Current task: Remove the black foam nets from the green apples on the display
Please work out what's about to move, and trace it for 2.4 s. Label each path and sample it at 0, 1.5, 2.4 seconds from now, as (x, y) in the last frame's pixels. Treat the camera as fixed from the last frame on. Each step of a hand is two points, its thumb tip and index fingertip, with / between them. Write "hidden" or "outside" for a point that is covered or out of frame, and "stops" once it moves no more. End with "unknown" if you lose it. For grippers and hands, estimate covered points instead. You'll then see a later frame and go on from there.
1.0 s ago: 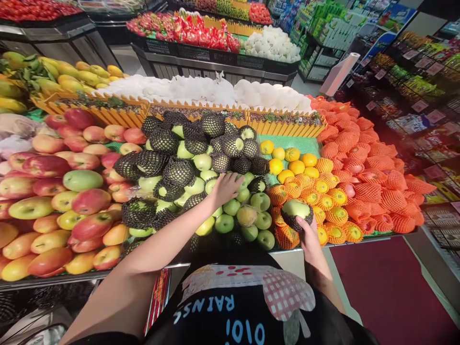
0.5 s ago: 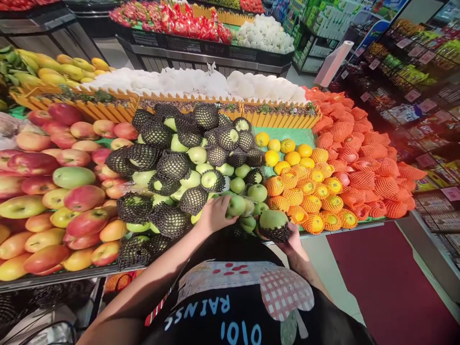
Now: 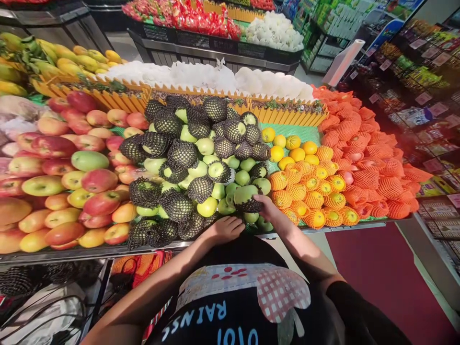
green apple in black foam net: (248, 198) (223, 166) (216, 170)
left hand: (239, 227)/(241, 222) (220, 159)/(218, 156) (240, 228)/(238, 222)
right hand: (252, 196)/(245, 195) (242, 229)/(244, 221) (266, 210)/(264, 206)

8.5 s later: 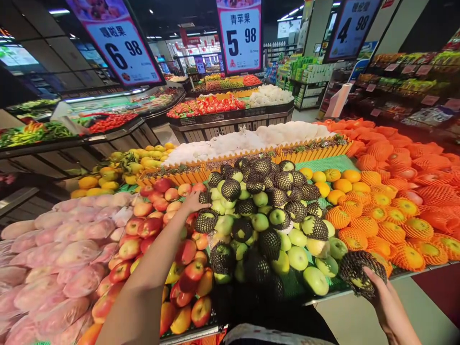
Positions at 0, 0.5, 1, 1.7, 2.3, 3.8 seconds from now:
black foam net sleeve: (362, 273) (351, 256) (405, 264) (368, 228) (428, 267) (395, 247)
green apple in black foam net: (205, 197) (231, 190) hidden hidden hidden hidden
green apple in black foam net: hidden hidden (284, 216) (211, 205) (207, 198) (209, 203)
left hand: (211, 204)/(204, 195) (242, 204)/(237, 193) (283, 228)/(276, 207) (220, 214)/(200, 200) (224, 209)/(209, 192) (288, 288)/(299, 279)
right hand: (361, 263)/(360, 260) (346, 254)/(350, 247) (398, 263)/(400, 257) (365, 228)/(367, 221) (415, 260)/(427, 257) (389, 248)/(393, 239)

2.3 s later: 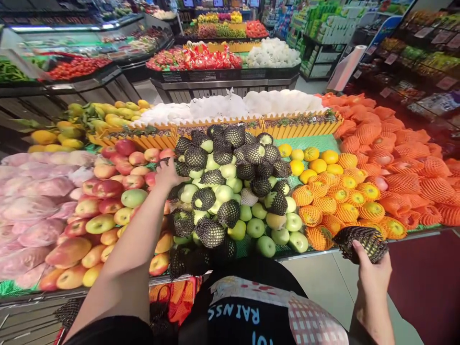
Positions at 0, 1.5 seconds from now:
black foam net sleeve: (362, 244) (337, 225)
left hand: (190, 178)/(173, 159) (241, 252)/(254, 246)
right hand: (352, 238)/(365, 236) (330, 226)/(339, 219)

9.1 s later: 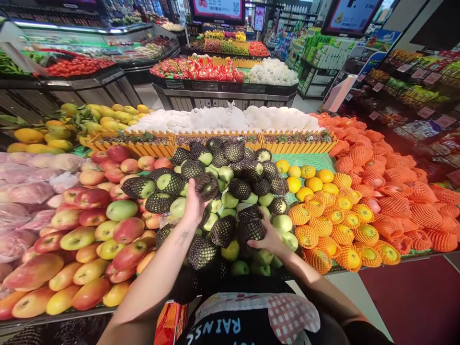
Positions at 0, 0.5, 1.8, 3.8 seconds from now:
black foam net sleeve: (252, 228) (243, 246) (251, 252) hidden
green apple in black foam net: (206, 186) (206, 220) (196, 214) hidden
left hand: (193, 181)/(207, 181) (205, 217)/(213, 219) (238, 232)/(236, 233) unknown
right hand: (247, 244)/(250, 220) (240, 263)/(241, 233) (256, 228)/(245, 226) unknown

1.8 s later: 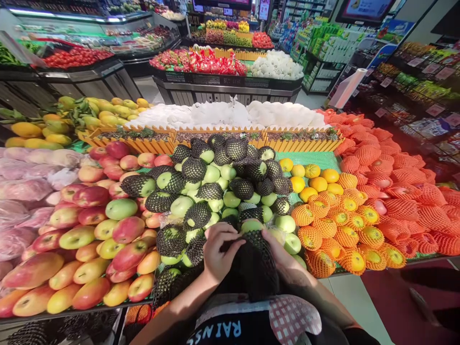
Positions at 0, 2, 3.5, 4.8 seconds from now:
black foam net sleeve: (255, 257) hidden (328, 248) (289, 216)

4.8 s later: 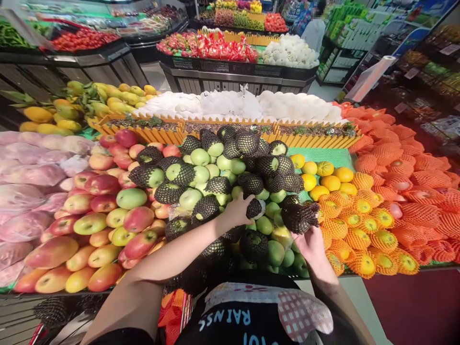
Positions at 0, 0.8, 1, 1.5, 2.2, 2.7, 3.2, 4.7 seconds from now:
black foam net sleeve: (300, 216) (196, 202) (149, 216) (152, 218) stops
green apple with black foam net: (254, 208) (61, 273) (6, 309) (66, 268) (121, 260) (124, 250) (89, 204) (57, 208)
green apple in black foam net: hidden hidden hidden hidden (234, 254) (234, 254) (234, 254) (171, 238)
left hand: (253, 223)/(254, 197) (36, 282)/(89, 243) outside/(42, 274) (51, 269)/(90, 248) (147, 257)/(166, 225) (140, 242)/(164, 231) (117, 207)/(77, 199) (168, 251)/(173, 221)
right hand: (308, 214)/(303, 208) (181, 237)/(190, 211) (160, 236)/(156, 205) (162, 231)/(149, 201) (144, 259)/(163, 222) (156, 254)/(142, 250) (251, 238)/(253, 225) (177, 257)/(169, 205)

